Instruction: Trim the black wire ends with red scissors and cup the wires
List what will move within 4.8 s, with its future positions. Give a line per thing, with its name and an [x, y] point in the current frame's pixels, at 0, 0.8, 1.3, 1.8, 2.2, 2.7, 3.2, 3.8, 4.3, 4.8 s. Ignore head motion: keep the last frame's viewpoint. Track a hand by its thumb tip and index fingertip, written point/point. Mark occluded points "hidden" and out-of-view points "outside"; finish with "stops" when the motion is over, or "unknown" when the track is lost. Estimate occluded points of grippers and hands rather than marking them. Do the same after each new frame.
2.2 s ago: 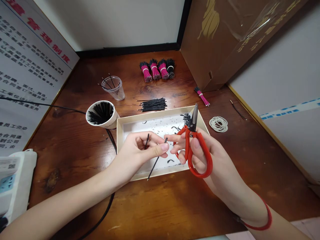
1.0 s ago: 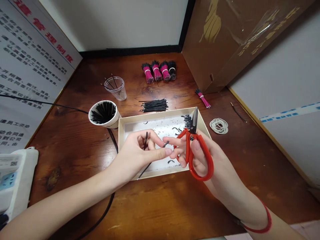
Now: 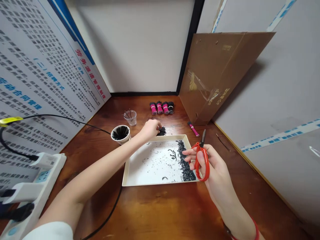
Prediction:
red-handled scissors: [201, 153] [196, 151] [194, 152] [192, 144] [175, 149] [172, 151] [172, 149] [172, 161] stops
short black wire: hidden hidden [121, 127] [166, 148] [161, 161] [160, 163] [152, 152] [152, 148] stops
short black wire: hidden hidden hidden hidden hidden [150, 142] [142, 146] hidden hidden hidden
left hand: [164, 130]/[162, 129] [123, 124]/[125, 125] [117, 121]/[118, 121] [163, 154]/[159, 152] [168, 163]/[163, 171] [156, 145]/[159, 146] [159, 152]/[155, 149] [157, 150]/[159, 149] stops
right hand: [196, 147]/[193, 153] [189, 149]/[190, 154] [189, 147]/[188, 152] [175, 142]/[186, 146] [159, 157]/[171, 150] [158, 156]/[172, 151] [162, 148]/[168, 148] [168, 165]/[168, 161] stops

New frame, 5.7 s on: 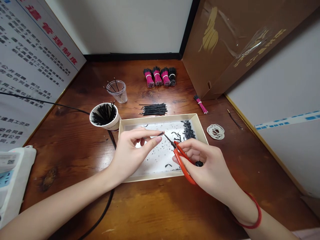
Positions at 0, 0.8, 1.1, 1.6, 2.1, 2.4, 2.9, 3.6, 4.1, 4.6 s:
right hand: [174, 157]/[175, 154] [176, 155]/[175, 156] stops

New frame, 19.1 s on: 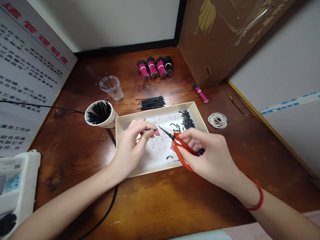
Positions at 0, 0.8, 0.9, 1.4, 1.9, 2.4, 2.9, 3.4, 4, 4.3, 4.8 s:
red-handled scissors: [178, 143] [177, 143] [177, 143] [178, 144] [177, 144] [182, 137] [182, 138] [187, 132] [190, 134] [188, 129] [187, 131]
short black wire: [148, 130] [148, 129] [148, 129] [148, 130] [148, 131] [152, 134] [148, 130] [147, 138] [157, 143] [155, 150] [152, 152]
short black wire: hidden hidden hidden hidden hidden [136, 126] hidden hidden [139, 130] stops
left hand: [154, 129]/[158, 138] [154, 129]/[159, 134] [153, 129]/[158, 135] [154, 128]/[158, 137] [154, 129]/[158, 139] [155, 124]/[147, 129] [158, 129]/[144, 135] [159, 128]/[155, 132] [163, 132]/[161, 132] [168, 140]/[161, 139] [166, 136]/[160, 140]
right hand: [175, 145]/[179, 147] [173, 146]/[176, 147] [173, 146]/[177, 147] [174, 146]/[177, 148] [174, 146]/[177, 149] [180, 139]/[179, 136] [182, 138]/[180, 137] [187, 135]/[187, 132] [179, 136]/[188, 133] [184, 131]/[178, 133] [180, 131]/[181, 136]

